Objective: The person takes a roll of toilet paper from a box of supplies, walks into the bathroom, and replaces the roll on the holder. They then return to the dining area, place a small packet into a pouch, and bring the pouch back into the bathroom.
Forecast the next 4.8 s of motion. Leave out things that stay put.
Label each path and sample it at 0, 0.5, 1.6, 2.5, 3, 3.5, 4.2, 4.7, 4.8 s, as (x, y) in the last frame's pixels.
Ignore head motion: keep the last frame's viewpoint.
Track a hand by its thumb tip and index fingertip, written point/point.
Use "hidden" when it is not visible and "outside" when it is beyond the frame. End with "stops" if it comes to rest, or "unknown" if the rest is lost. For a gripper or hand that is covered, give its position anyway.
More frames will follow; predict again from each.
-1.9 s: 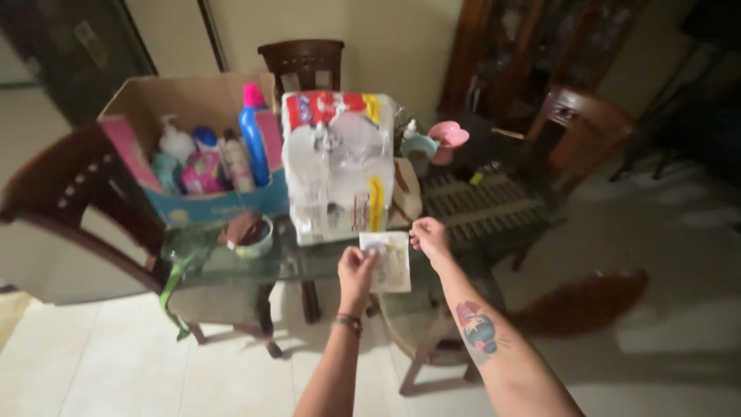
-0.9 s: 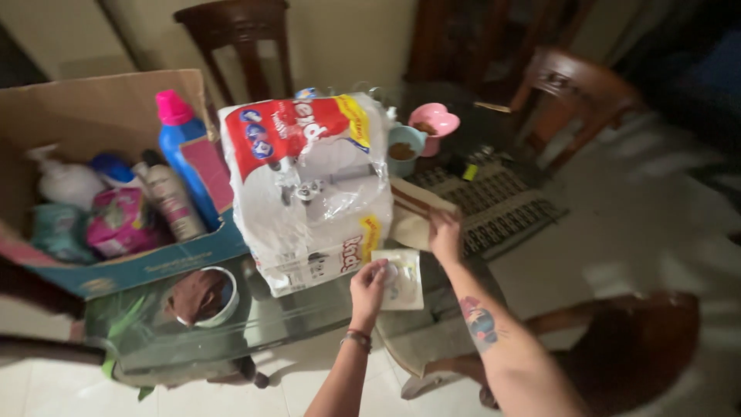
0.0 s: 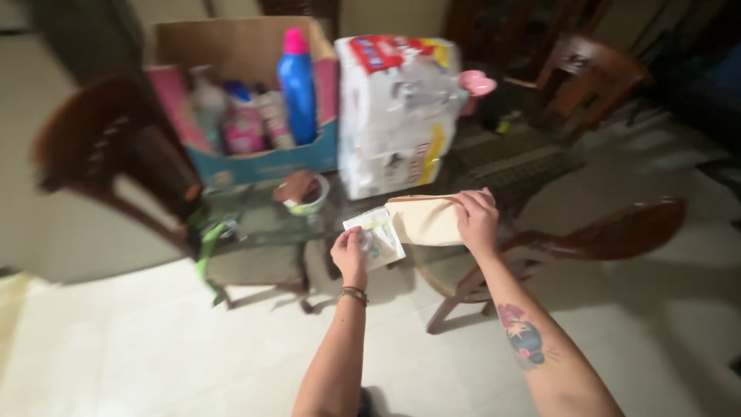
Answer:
small flat white packet: (376, 239) (288, 237) (338, 207) (391, 222) (355, 225) (286, 228) (318, 238) (308, 242) (307, 240)
cream zip pouch with brown straps: (433, 220) (297, 214) (286, 213) (284, 215) (276, 218) (288, 234) (310, 234) stops
left hand: (355, 230)/(358, 228) (265, 242)/(265, 236) (324, 206)/(317, 194) (341, 228)/(343, 212) (318, 233)/(320, 217) (245, 214)/(240, 209) (281, 227)/(287, 221) (272, 226)/(276, 225) (270, 225)/(272, 225)
right hand: (459, 203)/(457, 195) (325, 198)/(322, 191) (341, 206)/(352, 182) (396, 216)/(396, 204) (362, 216)/(364, 195) (298, 222)/(301, 212) (326, 227)/(327, 218) (316, 230)/(316, 222) (314, 229)/(315, 221)

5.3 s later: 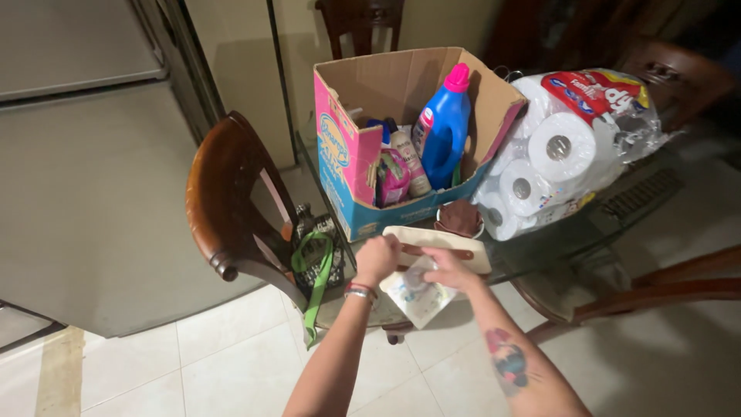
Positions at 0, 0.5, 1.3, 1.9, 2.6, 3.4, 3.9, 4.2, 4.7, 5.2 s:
small flat white packet: (417, 292) (411, 289) (394, 279) (408, 299) (397, 303) (476, 238) (435, 282) (435, 273) (430, 269) (425, 266)
left hand: (396, 242)/(393, 248) (389, 271)/(387, 261) (382, 271)/(382, 267) (402, 290)/(400, 279) (396, 281)/(386, 265) (423, 266)/(425, 246) (421, 238)/(425, 237) (420, 256)/(426, 246) (434, 276)/(428, 274) (463, 270)/(464, 270)
right hand: (424, 277)/(419, 250) (410, 274)/(394, 253) (399, 249)/(397, 235) (395, 259)/(396, 261) (488, 263)/(488, 264) (481, 246)/(485, 236) (452, 274)/(449, 269) (444, 260)/(456, 254) (447, 268)/(448, 256) (500, 267)/(497, 257)

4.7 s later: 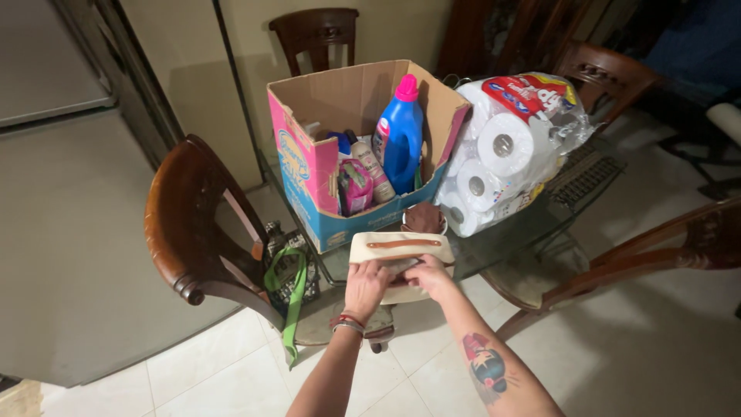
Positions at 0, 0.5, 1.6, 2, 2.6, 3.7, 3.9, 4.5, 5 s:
left hand: (391, 278)/(385, 277) (420, 269)/(421, 270) (392, 269)/(387, 272) (356, 263)/(352, 264) (343, 268)/(338, 274) (384, 243)/(383, 227) (360, 234)/(356, 213) (355, 233)/(350, 227) (355, 233)/(353, 235)
right hand: (406, 269)/(407, 258) (456, 263)/(452, 254) (430, 260)/(429, 260) (402, 270)/(404, 268) (388, 278)/(390, 276) (392, 238)/(392, 238) (374, 215)/(379, 204) (345, 211)/(358, 187) (350, 209)/(362, 190)

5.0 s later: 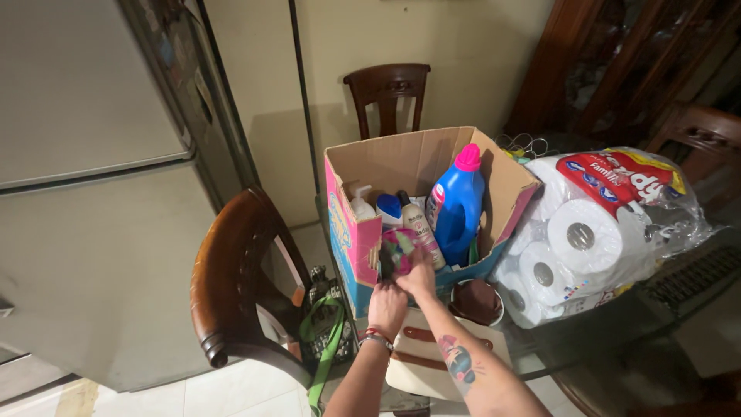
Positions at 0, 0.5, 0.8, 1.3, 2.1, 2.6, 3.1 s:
pink and green plastic package: (399, 251) (425, 241) (455, 264) (692, 415) hidden hidden hidden
left hand: (399, 298)/(396, 299) (409, 292)/(397, 269) (461, 298)/(414, 243) outside/(595, 327) unknown
right hand: (396, 270)/(412, 251) (422, 252)/(442, 243) (453, 269)/(474, 257) (639, 399)/(689, 405) unknown

